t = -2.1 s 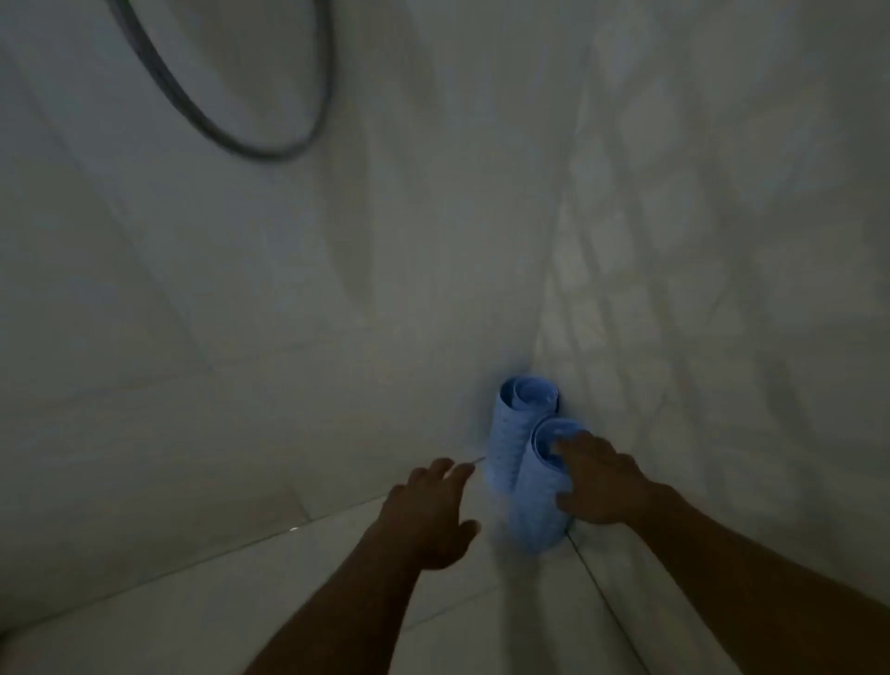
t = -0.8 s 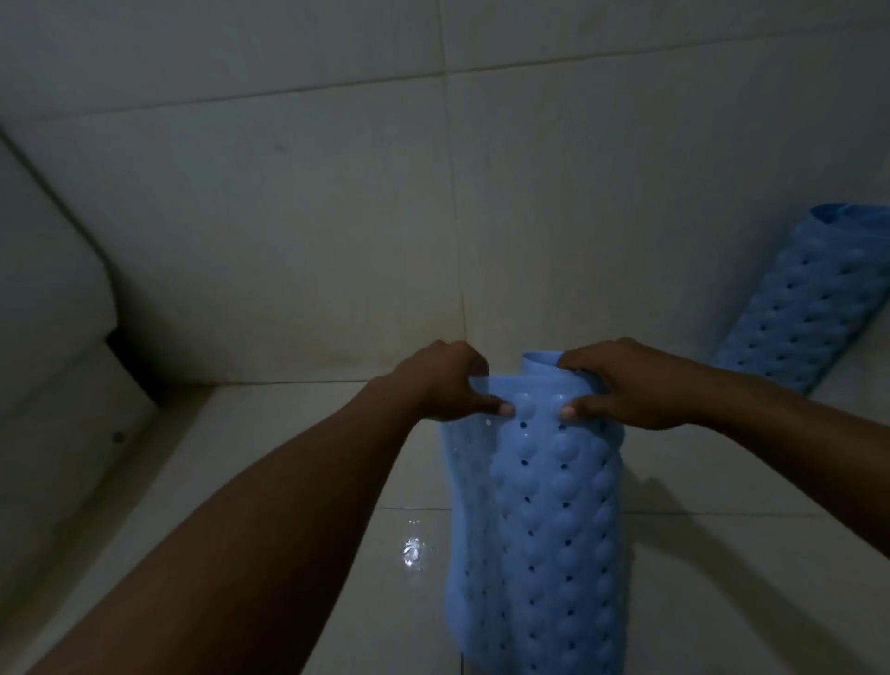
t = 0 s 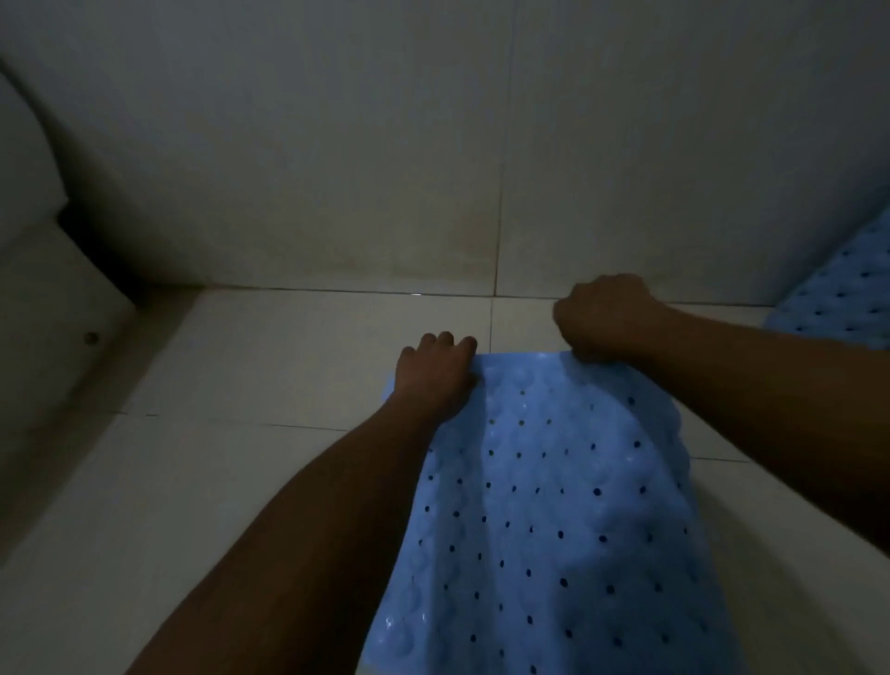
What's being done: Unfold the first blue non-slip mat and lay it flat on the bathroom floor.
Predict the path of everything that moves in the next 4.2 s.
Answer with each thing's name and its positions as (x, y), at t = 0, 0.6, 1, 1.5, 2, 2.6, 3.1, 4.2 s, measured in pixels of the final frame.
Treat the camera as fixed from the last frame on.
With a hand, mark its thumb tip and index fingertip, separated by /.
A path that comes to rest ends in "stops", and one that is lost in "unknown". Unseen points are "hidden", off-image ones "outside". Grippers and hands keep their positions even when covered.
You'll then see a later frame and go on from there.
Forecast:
blue non-slip bath mat: (549, 522) (550, 524) (559, 525) (569, 525) (583, 518) (580, 512) (580, 506) (598, 498)
left hand: (478, 371)/(466, 346) (502, 510)/(488, 434) (505, 560)/(489, 449) (500, 561)/(486, 448) (488, 559)/(466, 448) (478, 554)/(454, 447) (508, 501)/(464, 430) (589, 436)/(549, 380)
right hand: (581, 335)/(569, 316) (619, 461)/(678, 477) (638, 477)/(657, 482) (682, 455)/(709, 478) (733, 456)/(775, 436) (681, 543)/(725, 515) (696, 517)/(731, 494) (676, 432)/(701, 400)

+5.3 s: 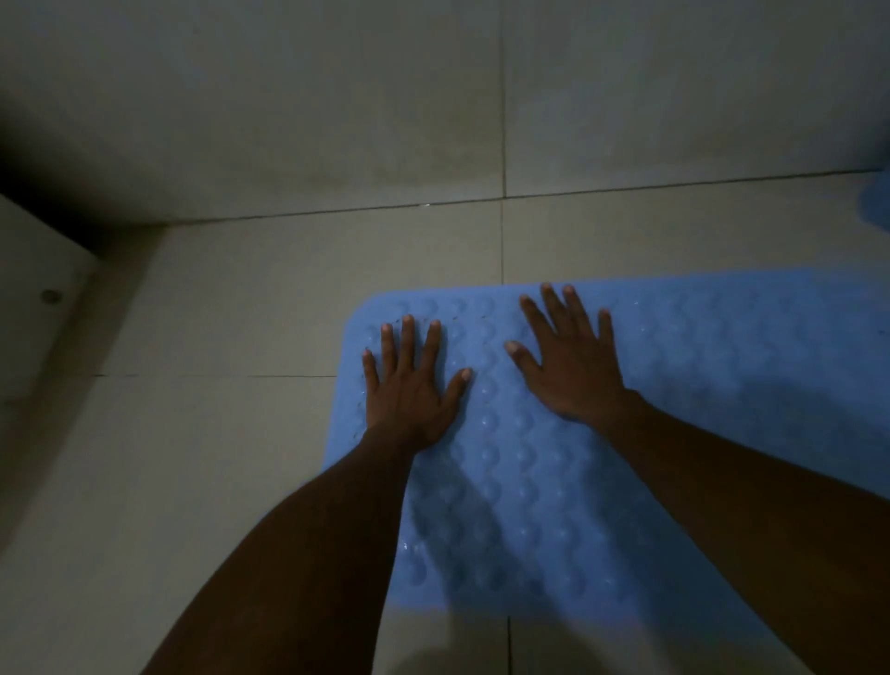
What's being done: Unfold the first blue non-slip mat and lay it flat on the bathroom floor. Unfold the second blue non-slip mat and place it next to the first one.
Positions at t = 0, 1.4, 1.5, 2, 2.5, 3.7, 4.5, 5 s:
blue non-slip bath mat: (877, 202) (877, 202) (877, 202) (877, 202) (877, 202) (877, 202) outside (833, 255)
left hand: (465, 370)/(433, 321) (509, 500)/(472, 433) (514, 500)/(474, 432) (678, 557)/(618, 459) (766, 539)/(743, 461) outside outside outside
right hand: (514, 346)/(529, 303) (582, 488)/(596, 425) (581, 487)/(597, 425) (736, 497)/(751, 443) (828, 511)/(872, 455) outside outside unknown

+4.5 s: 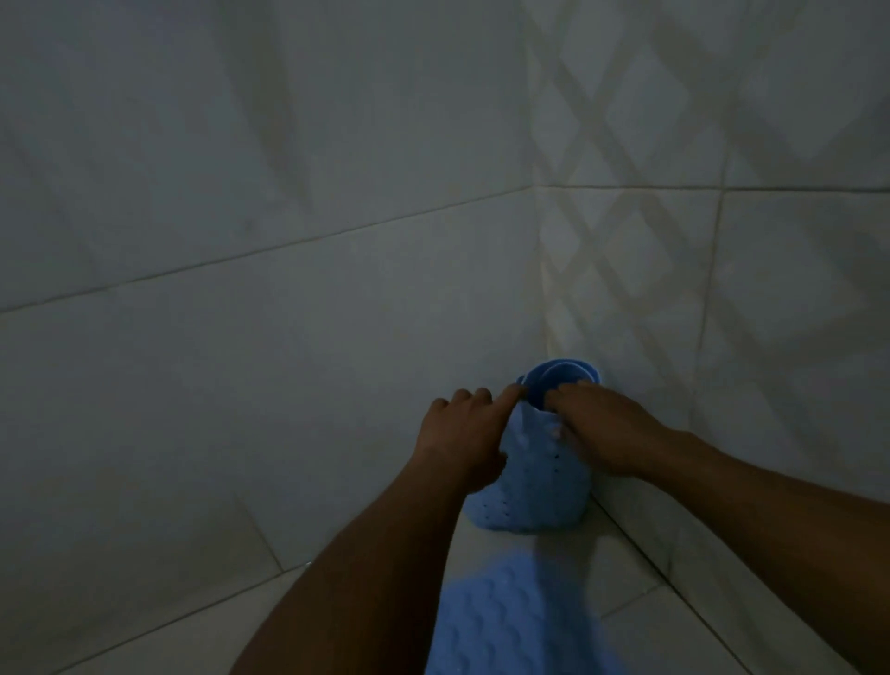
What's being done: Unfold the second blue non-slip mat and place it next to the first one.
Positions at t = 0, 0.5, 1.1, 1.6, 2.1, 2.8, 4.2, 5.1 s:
blue non-slip bath mat: (535, 459) (451, 590) (368, 652) (346, 665) outside outside outside outside
left hand: (504, 450)/(518, 381) (391, 549)/(372, 405) (286, 582)/(256, 554) (224, 653)/(189, 627) outside outside outside outside
right hand: (551, 423)/(548, 414) (384, 447)/(385, 433) (277, 524)/(281, 486) (240, 593)/(241, 514) outside outside outside outside

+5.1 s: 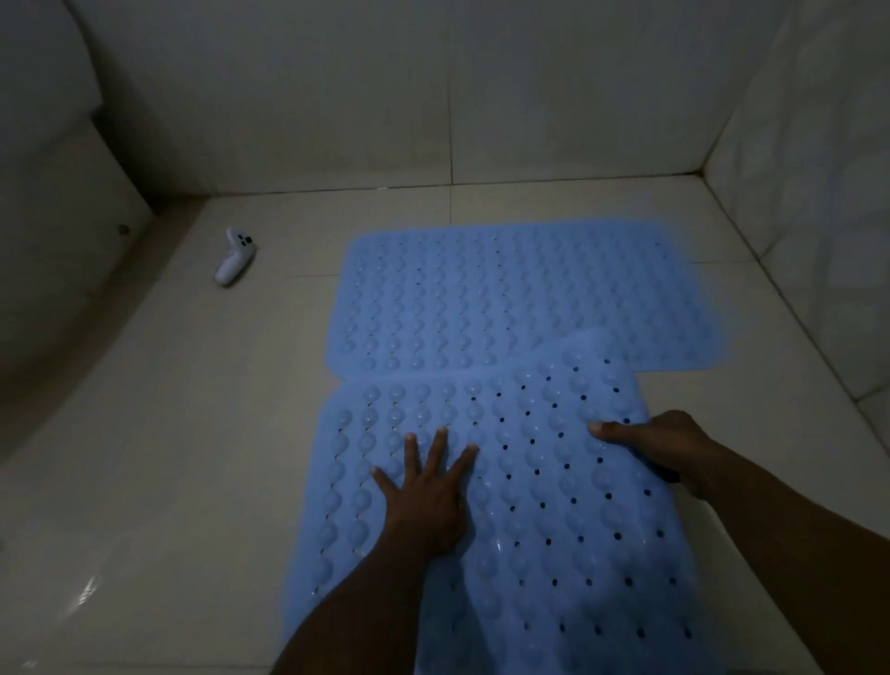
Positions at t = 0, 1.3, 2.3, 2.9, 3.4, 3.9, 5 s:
blue non-slip bath mat: (508, 522) (540, 531) (558, 528) (554, 531) (554, 526) (552, 517) (552, 517)
left hand: (470, 482)/(473, 439) (560, 542)/(521, 445) (567, 531)/(520, 442) (554, 528)/(512, 442) (555, 525)/(513, 440) (553, 462)/(521, 411) (607, 403)/(588, 362)
right hand: (588, 435)/(616, 444) (676, 442)/(755, 426) (662, 475)/(717, 452) (641, 480)/(698, 458) (640, 474)/(699, 449) (647, 440)/(688, 412) (651, 388)/(680, 363)

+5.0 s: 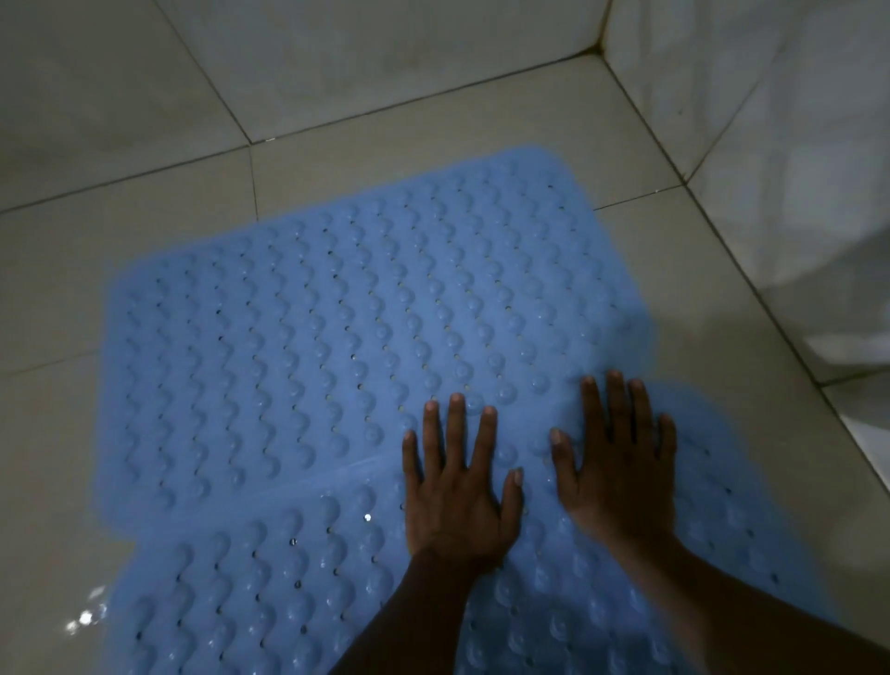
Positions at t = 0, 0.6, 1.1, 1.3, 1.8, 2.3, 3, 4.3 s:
left hand: (511, 470)/(480, 408) (408, 533)/(382, 460) (213, 603)/(182, 547) (225, 597)/(180, 546) (232, 596)/(182, 544) outside/(323, 612) outside/(592, 601) outside
right hand: (565, 434)/(601, 383) (499, 448)/(532, 398) (254, 555)/(272, 488) (260, 552)/(269, 484) (259, 554)/(271, 486) (438, 615)/(457, 529) (647, 640)/(675, 570) outside/(324, 624)

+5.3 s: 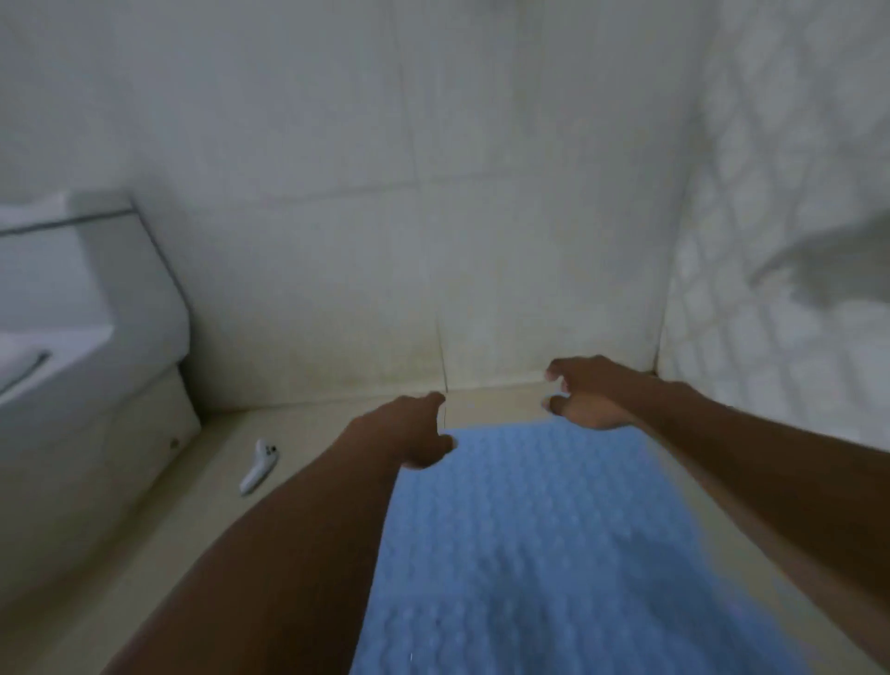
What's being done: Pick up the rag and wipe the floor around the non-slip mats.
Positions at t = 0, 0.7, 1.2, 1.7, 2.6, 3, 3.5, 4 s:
left hand: (457, 439)/(439, 393) (490, 253)/(470, 196) (463, 22)/outside unknown
right hand: (542, 404)/(547, 377) (575, 217)/(577, 180) outside unknown

